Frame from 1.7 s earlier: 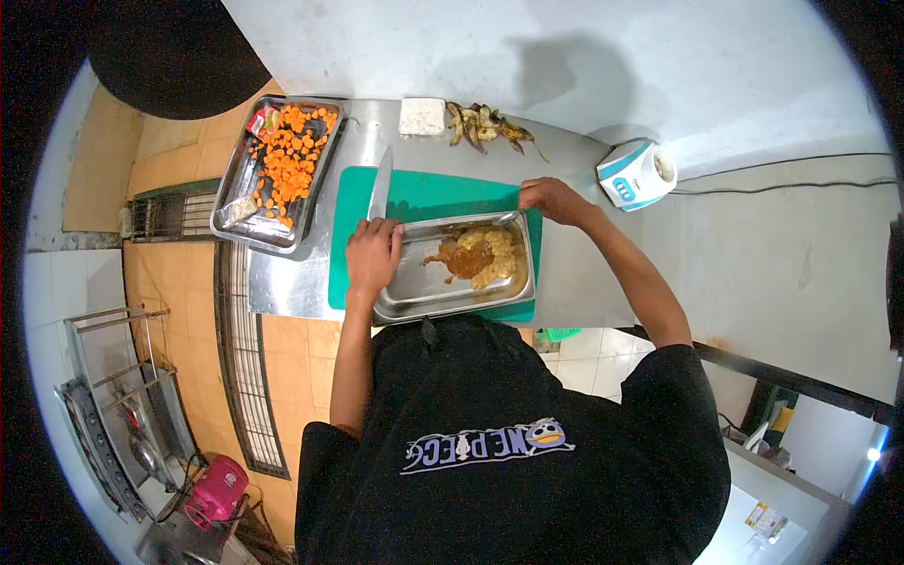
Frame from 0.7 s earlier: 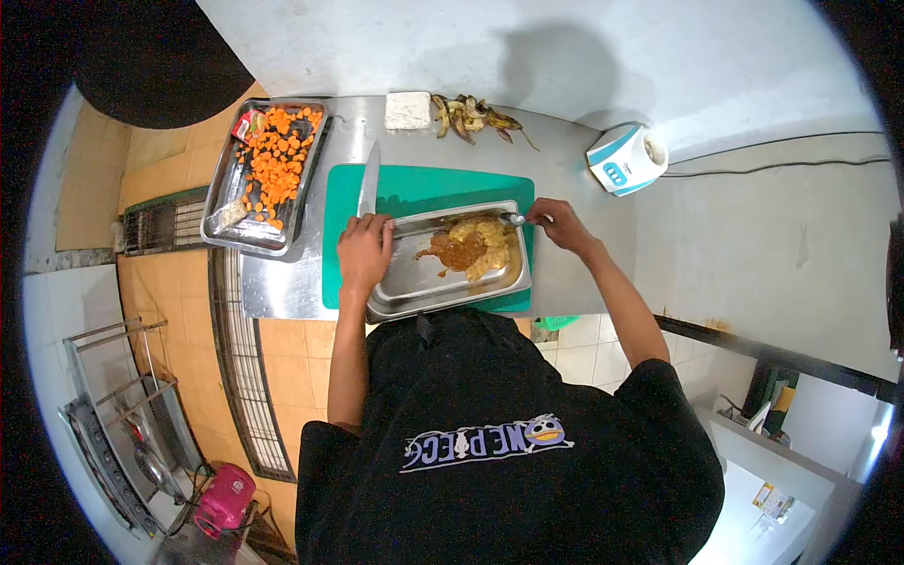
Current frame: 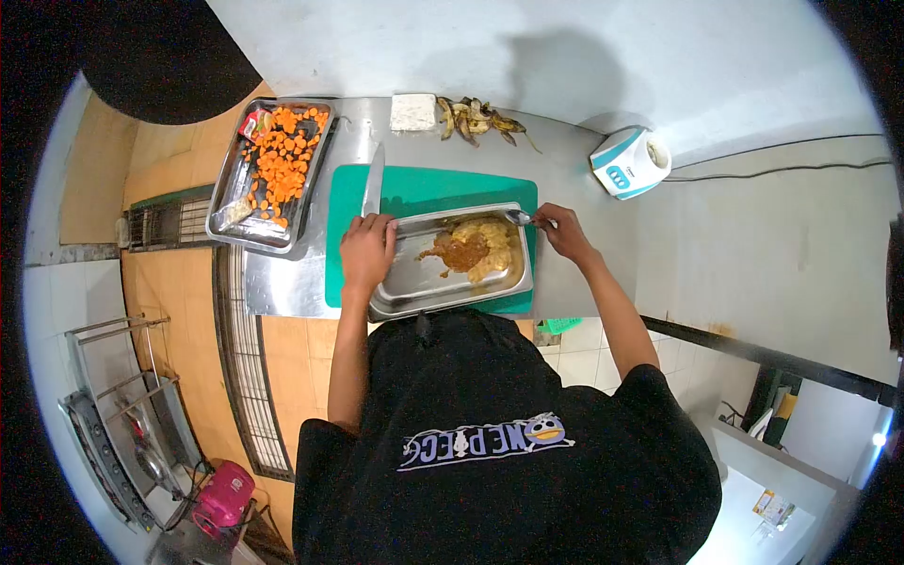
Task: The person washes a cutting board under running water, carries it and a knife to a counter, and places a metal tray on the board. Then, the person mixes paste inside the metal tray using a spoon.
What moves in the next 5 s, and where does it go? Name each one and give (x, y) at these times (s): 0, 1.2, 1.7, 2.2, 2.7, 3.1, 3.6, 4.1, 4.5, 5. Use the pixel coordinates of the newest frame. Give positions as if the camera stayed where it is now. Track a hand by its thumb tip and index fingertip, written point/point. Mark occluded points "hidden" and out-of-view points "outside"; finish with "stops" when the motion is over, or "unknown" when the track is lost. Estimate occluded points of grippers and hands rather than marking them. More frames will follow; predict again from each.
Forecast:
metal spoon: (525, 219) (527, 217) (528, 222) (512, 212) (518, 244) (502, 217) (506, 217) (511, 223) (512, 227) (527, 226)
left hand: (392, 224)/(389, 223) (391, 223)/(389, 222) (417, 225)/(419, 215) (415, 228)/(413, 220) (413, 235)/(408, 231) stops
right hand: (538, 221)/(535, 220) (537, 222)/(535, 219) (547, 226)/(543, 223) (532, 214)/(536, 216) (534, 245)/(542, 241) (526, 223)/(525, 222) (527, 226)/(525, 225) (531, 231)/(525, 227) (538, 230)/(529, 227) (545, 237)/(536, 233)

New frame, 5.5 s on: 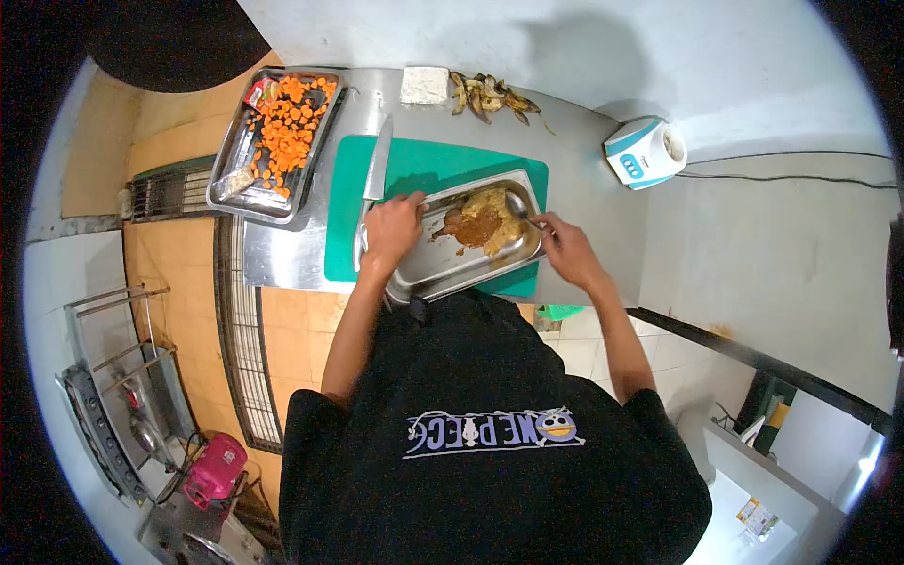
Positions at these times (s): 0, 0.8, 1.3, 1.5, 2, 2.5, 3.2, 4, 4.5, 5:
metal spoon: (530, 219) (520, 223) (515, 225) (525, 226) (516, 216) (530, 243) (524, 245) (501, 227) (494, 221) (504, 202)
right hand: (544, 235)/(537, 225) (506, 241)/(506, 233) (526, 232)/(523, 226) (538, 233)/(533, 226) (526, 229)/(525, 227) (546, 244)/(541, 241) (535, 251)/(531, 250) (514, 233)/(513, 229) (506, 224)/(504, 219) (519, 209)/(519, 208)

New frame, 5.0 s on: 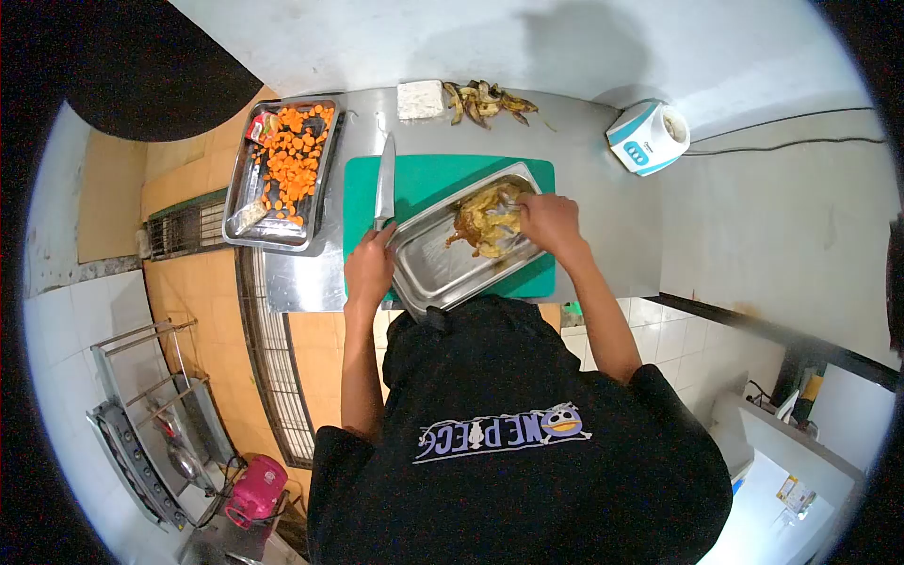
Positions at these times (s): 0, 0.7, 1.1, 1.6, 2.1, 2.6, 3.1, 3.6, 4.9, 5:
metal spoon: (511, 206) (496, 203) (482, 216) (468, 230) (477, 242) (486, 248) (497, 239) (473, 239) (498, 235) (511, 221)
right hand: (527, 212)/(527, 211) (513, 202)/(504, 198) (504, 226)/(495, 221) (495, 234)/(491, 232) (506, 250)/(502, 245) (509, 249)/(508, 245) (507, 238)/(512, 240) (494, 246)/(494, 243) (516, 241)/(516, 240) (525, 234)/(525, 233)

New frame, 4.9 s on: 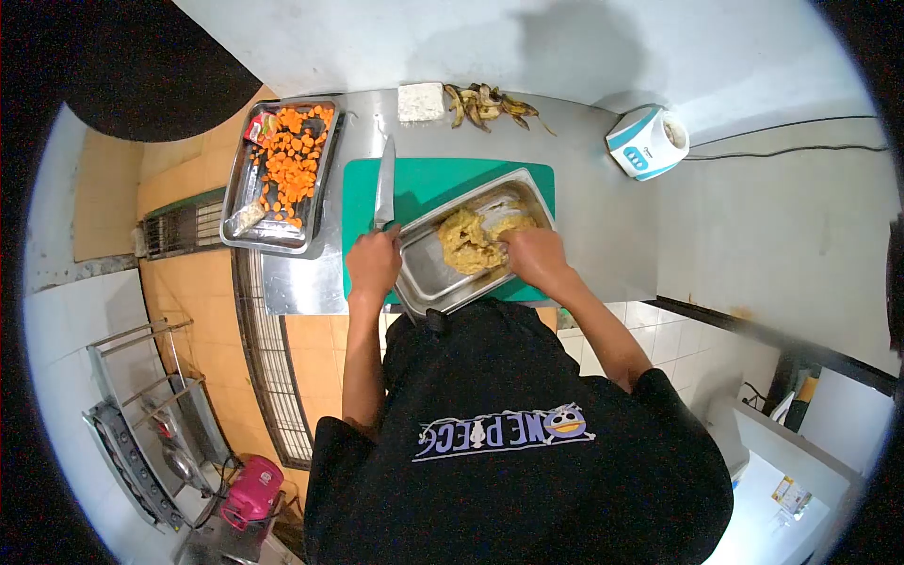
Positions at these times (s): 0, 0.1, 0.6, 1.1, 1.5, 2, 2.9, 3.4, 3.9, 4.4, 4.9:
metal spoon: (499, 240) (511, 226) (521, 234) (526, 201) (485, 199) (500, 216) (497, 235) (522, 224) (538, 220) (490, 237) (486, 248)
left hand: (391, 244)/(396, 232) (393, 241)/(395, 234) (392, 239)/(395, 236) (392, 247)/(410, 220) (388, 249)/(397, 227) (388, 249)/(392, 234) (390, 249)/(393, 233) (395, 258)/(395, 244) (399, 265)/(399, 248) (401, 256)/(402, 238) (402, 255)/(404, 236)
right hand: (516, 246)/(516, 245) (525, 239)/(525, 238) (542, 235)/(540, 233) (532, 206)/(519, 201) (497, 202)/(499, 204) (519, 220)/(508, 218) (518, 239)/(524, 241) (538, 226)/(546, 232) (556, 231)/(556, 222) (512, 250)/(508, 239) (499, 255)/(498, 249)

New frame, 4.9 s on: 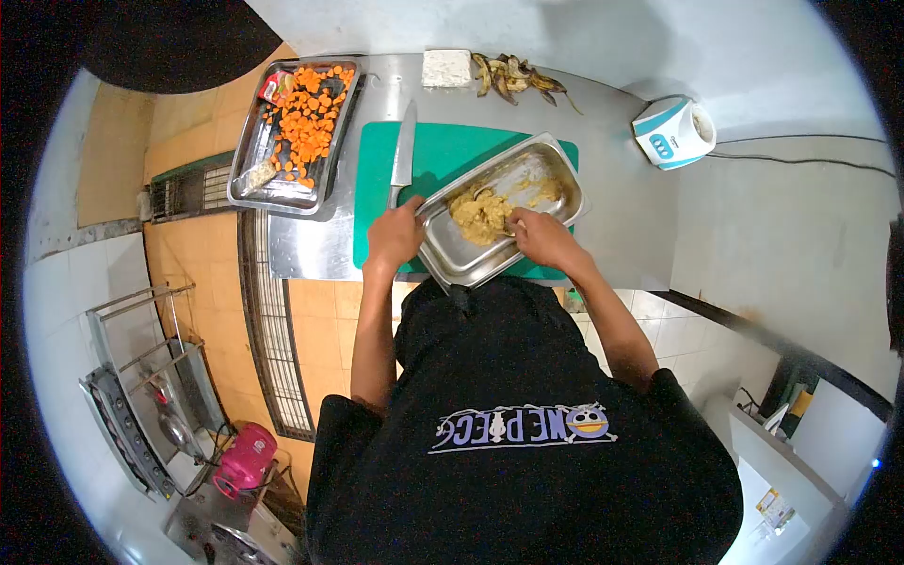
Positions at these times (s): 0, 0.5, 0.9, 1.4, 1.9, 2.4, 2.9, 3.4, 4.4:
metal spoon: (506, 220) (515, 199) (528, 192) (511, 206) (501, 220) (531, 226) (537, 191) (529, 165) (540, 212)
right hand: (518, 229)/(517, 222) (533, 222)/(519, 205) (550, 201)/(544, 192) (522, 218)/(518, 210) (531, 222)/(525, 212) (549, 227)/(555, 226) (548, 199)/(553, 199) (535, 183)/(532, 180) (555, 212)/(557, 214)

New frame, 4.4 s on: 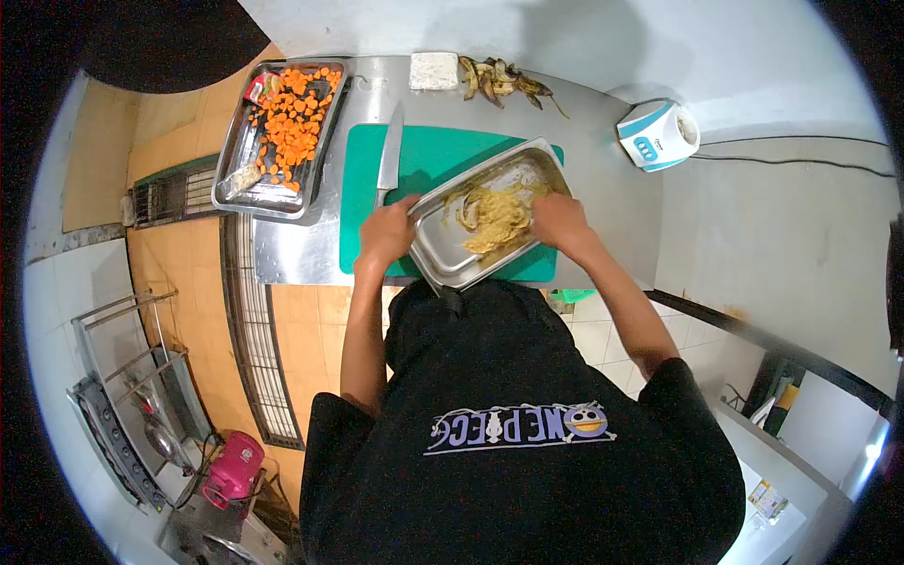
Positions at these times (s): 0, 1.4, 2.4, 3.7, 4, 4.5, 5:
metal spoon: (527, 215) (523, 199) (530, 206) (508, 202) (534, 180) (507, 209) (495, 226)
left hand: (414, 217)/(419, 198) (408, 212)/(427, 185) (410, 208)/(429, 183) (419, 209)/(428, 184) (419, 206)/(427, 180) stops
right hand: (541, 214)/(543, 217) (534, 218)/(537, 215) (544, 218)/(546, 214) (526, 212)/(530, 212) (547, 197)/(550, 196) (528, 215)/(528, 212) (517, 231)/(525, 232)

